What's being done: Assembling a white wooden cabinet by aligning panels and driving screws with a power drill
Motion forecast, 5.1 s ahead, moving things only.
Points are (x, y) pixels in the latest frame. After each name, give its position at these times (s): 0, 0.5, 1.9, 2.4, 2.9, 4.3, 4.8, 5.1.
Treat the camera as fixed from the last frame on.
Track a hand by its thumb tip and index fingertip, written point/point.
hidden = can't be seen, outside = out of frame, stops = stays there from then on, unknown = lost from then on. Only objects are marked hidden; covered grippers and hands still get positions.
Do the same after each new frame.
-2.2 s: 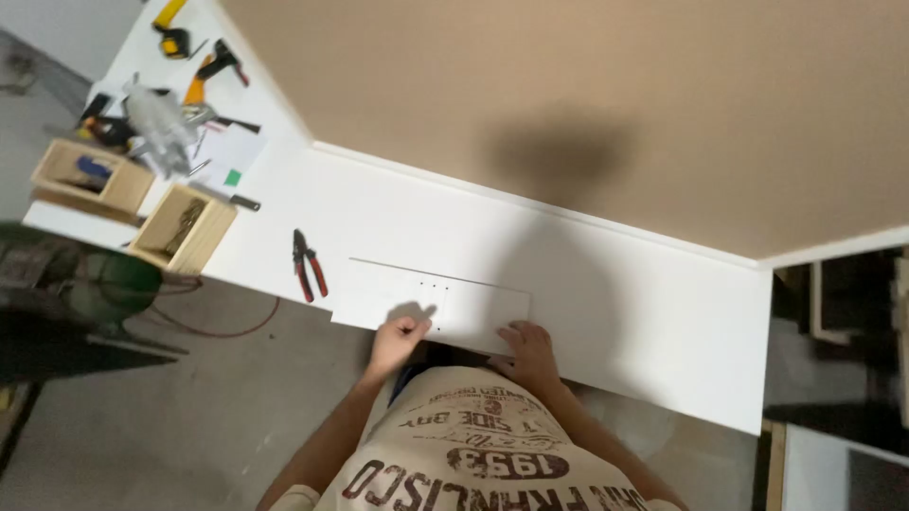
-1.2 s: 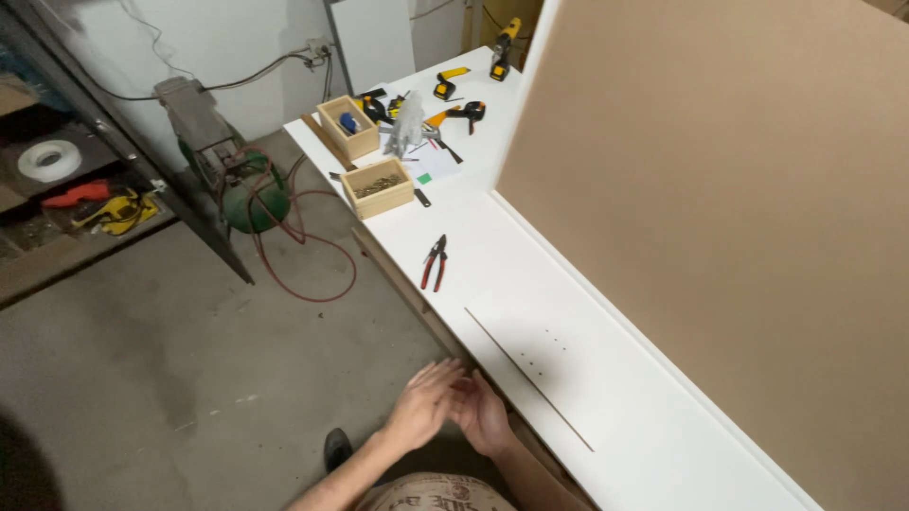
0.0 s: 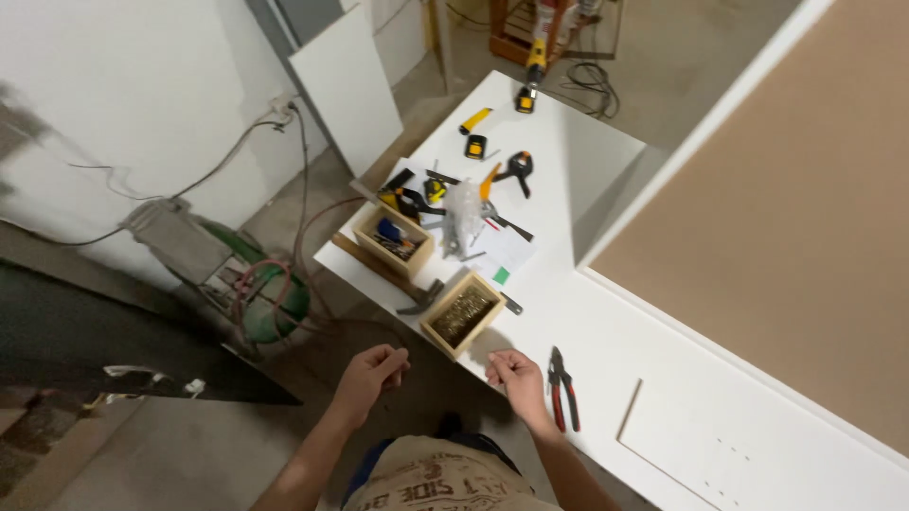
left hand: (404, 352)/(399, 377) (381, 229)/(375, 247) (500, 375)/(495, 383) outside outside outside outside outside
right hand: (494, 356)/(490, 357) (460, 280)/(460, 291) (488, 461)/(487, 458) outside outside outside outside outside

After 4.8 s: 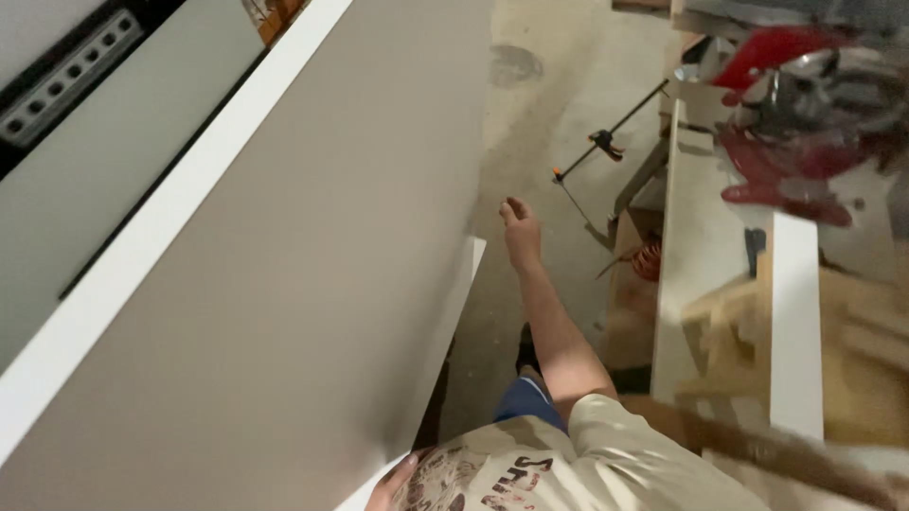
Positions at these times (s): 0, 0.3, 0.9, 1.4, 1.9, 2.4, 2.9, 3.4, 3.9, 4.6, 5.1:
left hand: (414, 444)/(438, 444) (506, 273)/(509, 287) (479, 127)/(481, 141) (390, 25)/(393, 41) outside outside outside outside outside outside outside
right hand: (505, 204)/(507, 197) (492, 131)/(485, 136) (416, 82)/(417, 93) (422, 24)/(425, 24) outside outside outside outside outside outside outside

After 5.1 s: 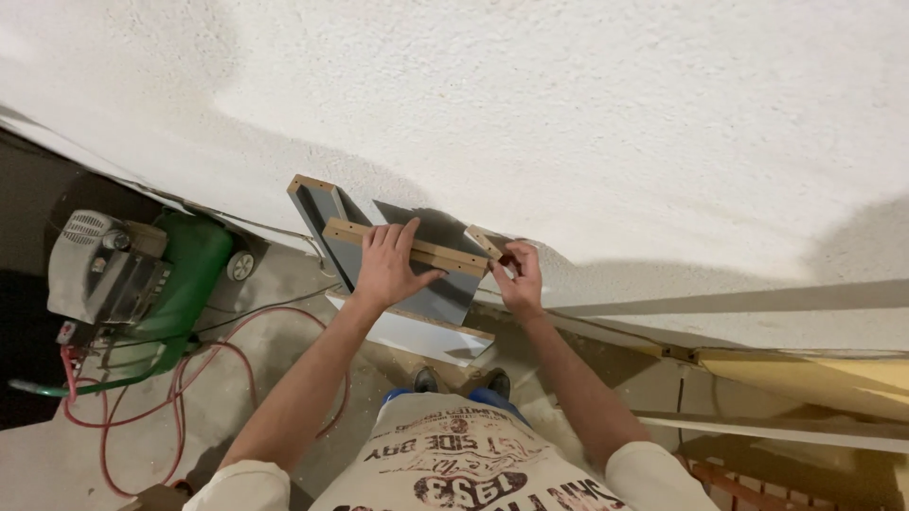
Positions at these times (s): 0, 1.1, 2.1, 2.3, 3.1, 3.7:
long narrow white board: (486, 247) (575, 324) (477, 418) outside outside outside
gray panel with raw wood edge: (412, 281) (419, 264) (409, 243) stops
left hand: (440, 280)/(417, 220) (436, 257)/(422, 223) (492, 433)/(477, 413) (444, 506)/(433, 506) outside outside
right hand: (492, 262)/(504, 245) (622, 304)/(626, 289) (491, 398)/(489, 392) (427, 497)/(398, 490) outside outside

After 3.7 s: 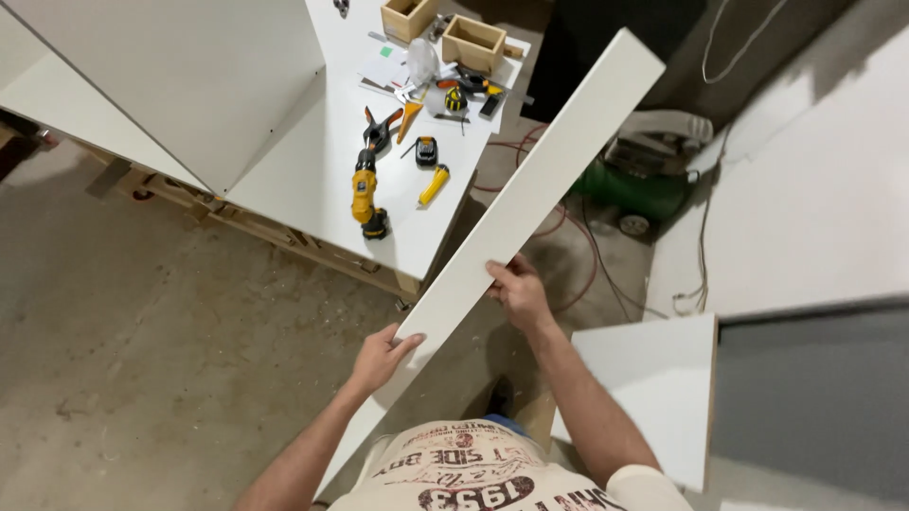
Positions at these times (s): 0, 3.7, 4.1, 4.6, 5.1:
long narrow white board: (493, 244) hidden outside outside outside
yellow and black cordless drill: (365, 194) outside outside outside outside
right hand: (487, 265)/(494, 258) outside outside outside outside

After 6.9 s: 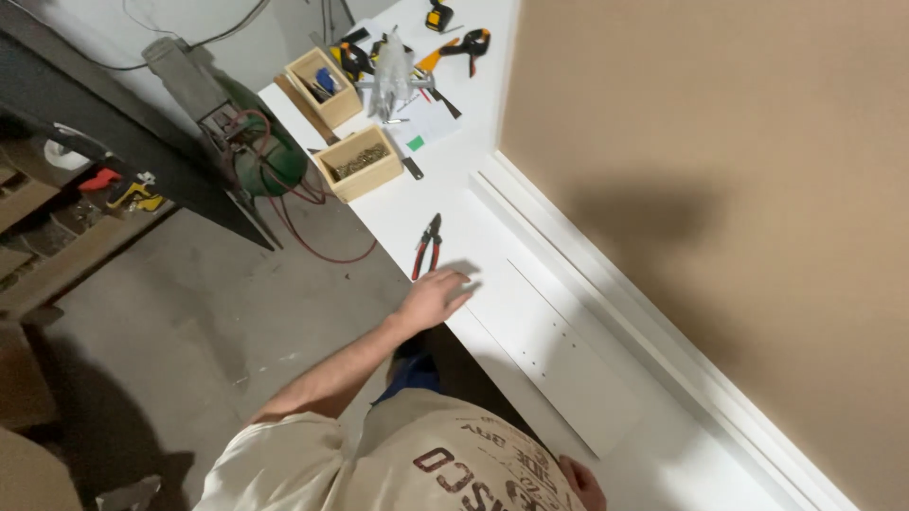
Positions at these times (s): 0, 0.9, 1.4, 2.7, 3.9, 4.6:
clear plastic bag of screws: (391, 74) (397, 87) (384, 84) (422, 209) (428, 215) (419, 202)
left hand: (472, 295)/(470, 283) (396, 79)/(395, 82) (397, 74)/(401, 75) (405, 223)/(404, 217) (418, 219)/(425, 213) (436, 223)/(442, 223)
right hand: (557, 449)/(554, 454) (425, 240)/(418, 246) (402, 160)/(407, 151) (412, 216)/(422, 228) (435, 214)/(439, 213) (433, 235)/(434, 233)

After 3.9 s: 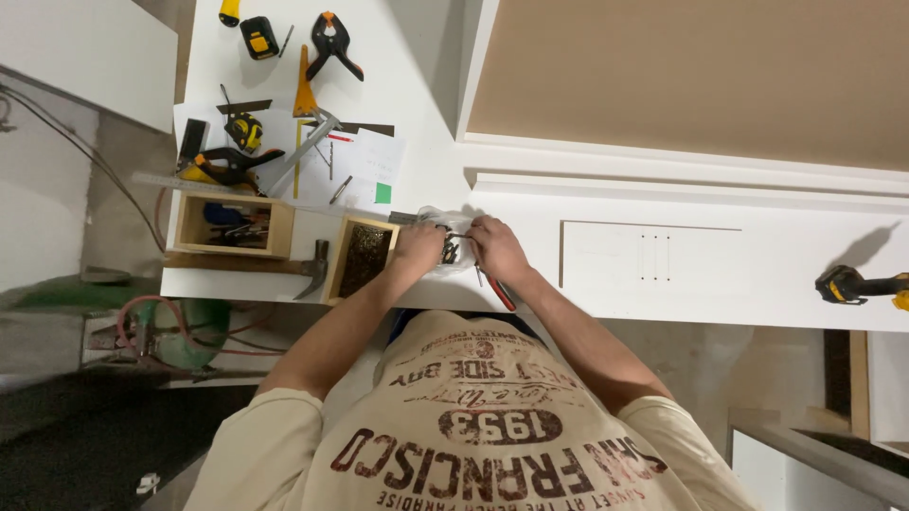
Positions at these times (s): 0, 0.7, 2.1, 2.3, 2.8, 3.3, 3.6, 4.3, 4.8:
clear plastic bag of screws: (449, 244) (430, 246) stops
long dark screw: hidden (511, 264) outside outside outside outside outside stops
long dark screw: hidden (512, 248) outside outside outside outside outside outside outside
left hand: (439, 254)/(438, 242) (517, 258)/(509, 249) outside outside outside outside outside outside outside
right hand: (469, 240)/(468, 236) (511, 266)/(508, 263) outside outside outside outside outside outside outside

